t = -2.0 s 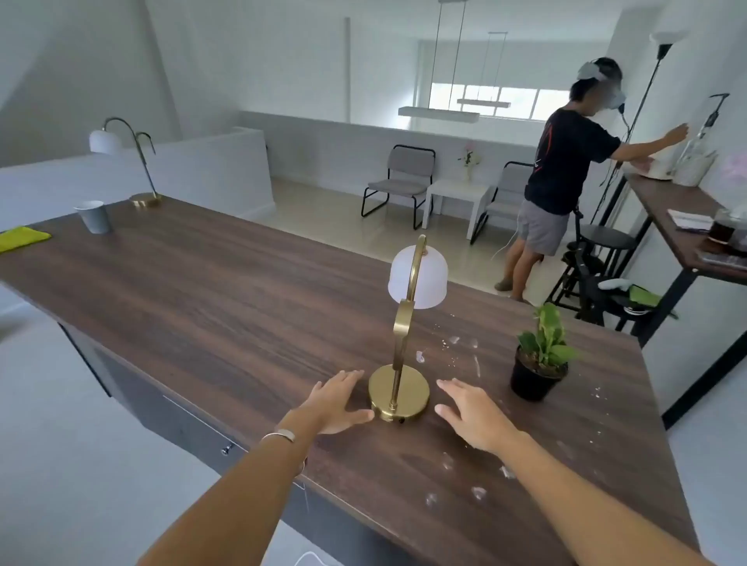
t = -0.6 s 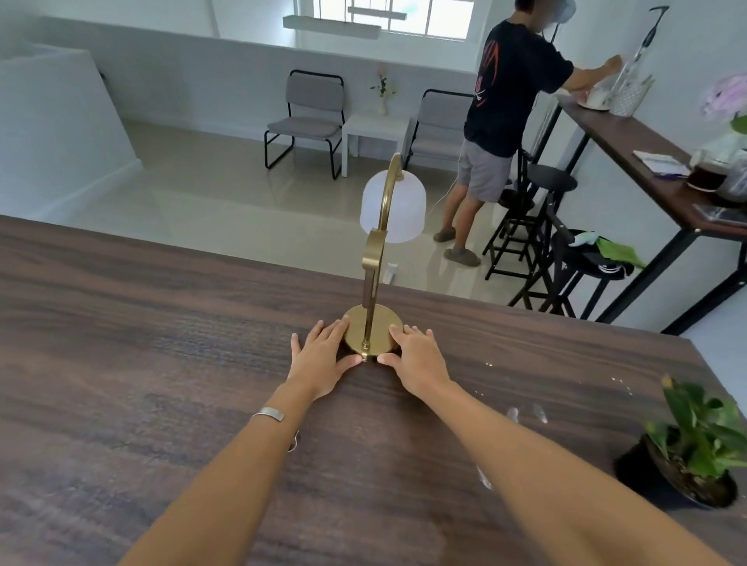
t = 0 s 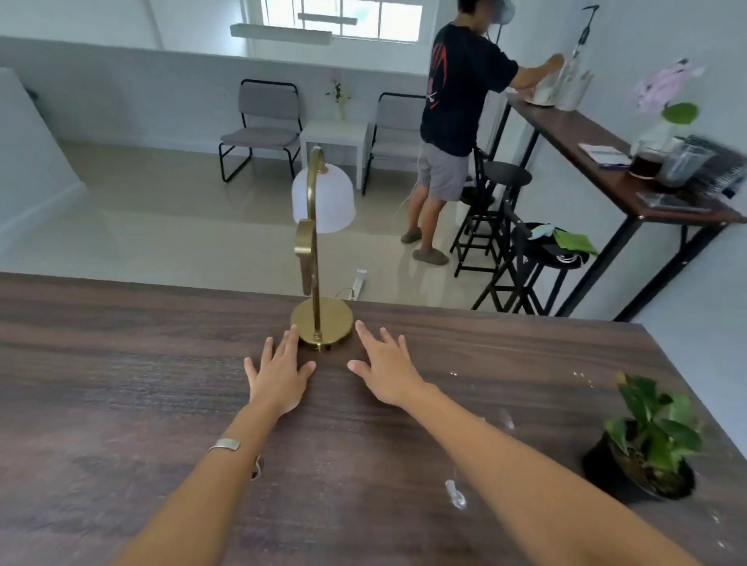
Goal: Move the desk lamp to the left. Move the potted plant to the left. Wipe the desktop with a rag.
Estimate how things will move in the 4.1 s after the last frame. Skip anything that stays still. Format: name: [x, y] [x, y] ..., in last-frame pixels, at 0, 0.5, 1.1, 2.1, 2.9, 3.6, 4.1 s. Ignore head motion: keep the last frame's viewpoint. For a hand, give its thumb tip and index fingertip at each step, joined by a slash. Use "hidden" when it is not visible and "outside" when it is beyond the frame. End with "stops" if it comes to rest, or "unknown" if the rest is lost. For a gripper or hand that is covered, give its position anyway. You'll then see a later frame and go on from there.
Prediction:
small green plant in black pot: [644, 446] [644, 446] [563, 426] [300, 367] stops
left hand: [310, 359]/[292, 326] [582, 519]/[574, 481] [568, 459]/[535, 426] [289, 433]/[264, 403] outside outside outside
right hand: [354, 360]/[361, 322] [715, 544]/[701, 547] [602, 460]/[588, 418] [352, 425]/[360, 390] outside outside outside

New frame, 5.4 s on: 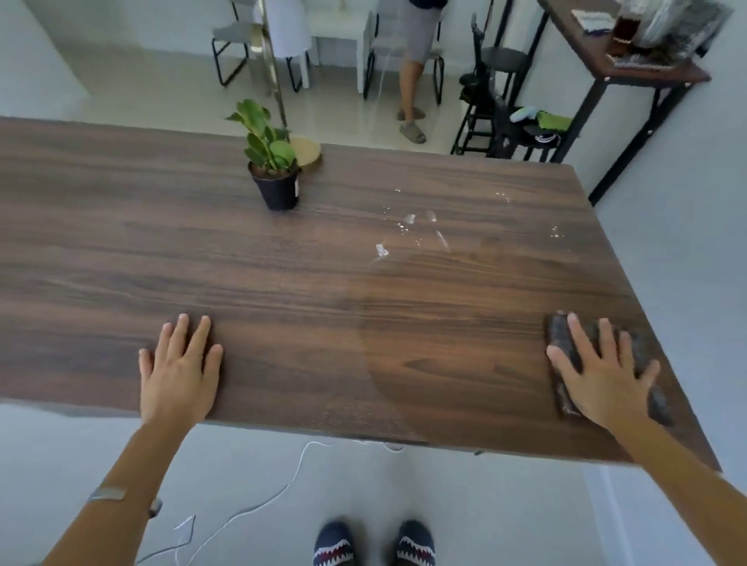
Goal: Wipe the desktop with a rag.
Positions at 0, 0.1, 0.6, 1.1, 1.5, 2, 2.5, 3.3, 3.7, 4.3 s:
dark gray folded rag: [605, 369] [547, 315] [452, 391] [303, 385] [330, 309] [578, 390] [605, 349] [597, 240] [493, 237] [471, 168]
left hand: [215, 346]/[203, 320] [212, 346]/[203, 319] [199, 348]/[195, 321] [184, 343]/[185, 318] [175, 342]/[176, 317] [340, 301]/[329, 271] [396, 287]/[348, 270] [375, 260]/[332, 249] stops
right hand: [553, 346]/[572, 320] [505, 284]/[531, 270] [416, 385]/[424, 347] [263, 392]/[264, 353] [297, 296]/[317, 269] [536, 364]/[556, 341] [560, 340]/[562, 309] [556, 233]/[562, 214] [456, 243]/[449, 220] [442, 165]/[441, 154]

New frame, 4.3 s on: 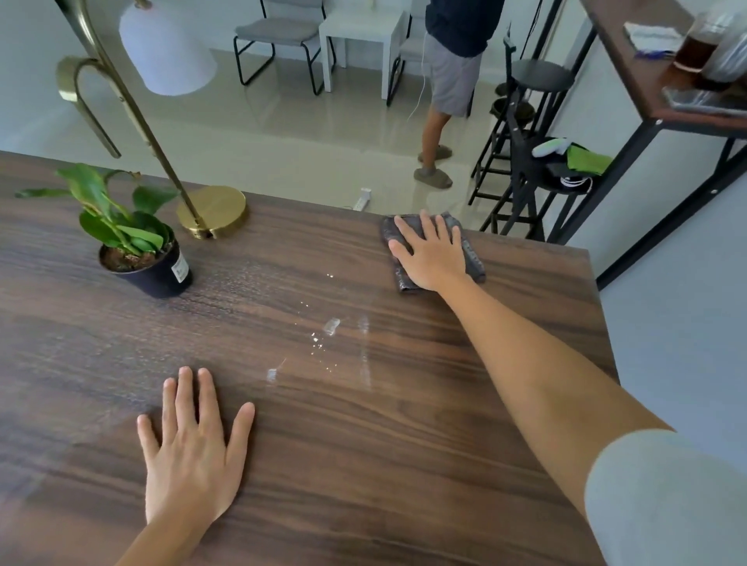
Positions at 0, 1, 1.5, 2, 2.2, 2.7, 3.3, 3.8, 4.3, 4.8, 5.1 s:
dark gray folded rag: [432, 252] [552, 281] [505, 317] [300, 313] [373, 261] [319, 267] [367, 437] [319, 500] [201, 503] [191, 409] [291, 280]
left hand: [247, 408]/[201, 374] [246, 408]/[199, 374] [125, 376]/[105, 350] [126, 381]/[108, 348] [132, 379]/[112, 348] [131, 380]/[113, 350] [114, 379]/[102, 343] [115, 382]/[101, 349] [61, 396]/[67, 366] [63, 401]/[66, 362] [59, 401]/[64, 361]
right hand: [395, 241]/[402, 221] [513, 256]/[542, 242] [463, 298]/[482, 270] [259, 309]/[261, 276] [338, 246]/[352, 223] [283, 259]/[283, 234] [322, 427]/[331, 379] [276, 494]/[274, 436] [149, 530]/[135, 475] [145, 408]/[142, 366] [250, 271]/[256, 245]

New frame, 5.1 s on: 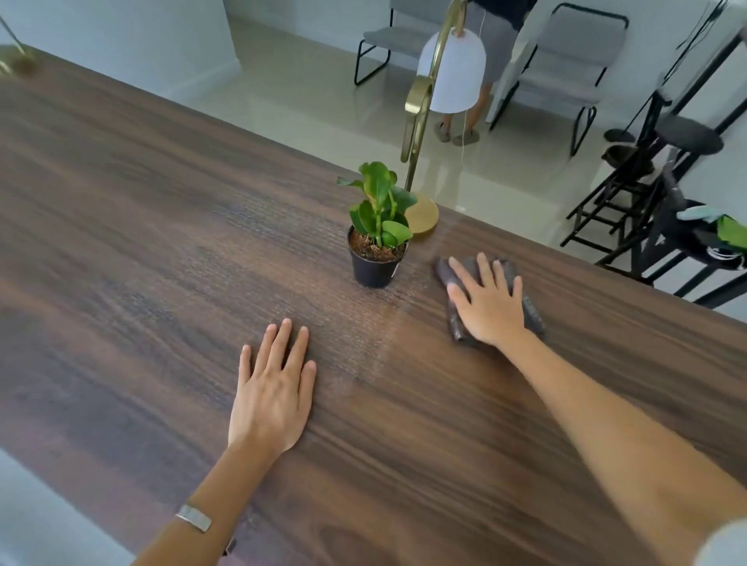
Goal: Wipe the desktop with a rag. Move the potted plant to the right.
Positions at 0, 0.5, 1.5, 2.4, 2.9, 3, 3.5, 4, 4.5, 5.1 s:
small green plant in black pot: [378, 229] [378, 229] [378, 229] [378, 229] [378, 229] [378, 229] [378, 229] [378, 229] [378, 233] [545, 266]
dark gray folded rag: [488, 299] [472, 304] [558, 383] outside outside outside outside hidden hidden hidden
left hand: [309, 362]/[302, 325] [310, 363]/[301, 329] [273, 379]/[281, 351] [290, 464]/[288, 421] [311, 452]/[313, 405] [371, 472]/[374, 420] [463, 537]/[440, 449] [341, 367]/[337, 337] [351, 248]/[348, 230] [528, 286]/[518, 259]
right hand: [453, 281]/[454, 257] [440, 290]/[433, 263] [522, 346]/[545, 327] outside [527, 562]/[559, 513] outside/[521, 561] outside [527, 445]/[526, 407] [407, 257]/[415, 247] [561, 301]/[562, 280]

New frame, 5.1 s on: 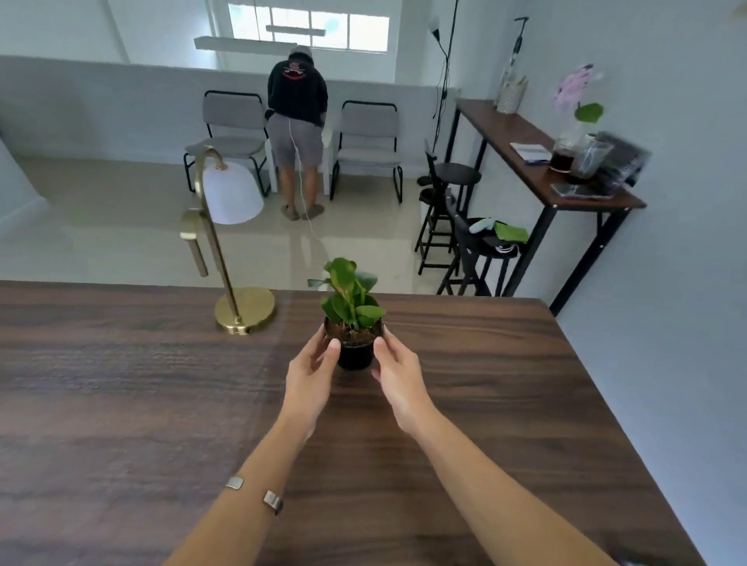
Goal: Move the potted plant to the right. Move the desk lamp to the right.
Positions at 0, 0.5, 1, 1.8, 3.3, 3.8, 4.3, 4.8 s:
brass desk lamp with white shade: [216, 243] [216, 243] [216, 243] [216, 243] [342, 283] [437, 287] [513, 260] [526, 252]
small green plant in black pot: [353, 317] [534, 286] [544, 284] [546, 293] stops
left hand: [339, 340]/[330, 320] [527, 301]/[517, 288] [538, 301]/[519, 284] [213, 335]/[203, 323] [338, 351]/[338, 329] [407, 363]/[400, 325] [476, 337]/[457, 310] [487, 328]/[465, 300]
right hand: [373, 340]/[373, 322] [557, 307]/[546, 294] [564, 305]/[556, 295] [293, 318]/[285, 320] [363, 355]/[385, 347] [433, 352]/[455, 336] [501, 329]/[508, 311] [514, 322]/[518, 303]

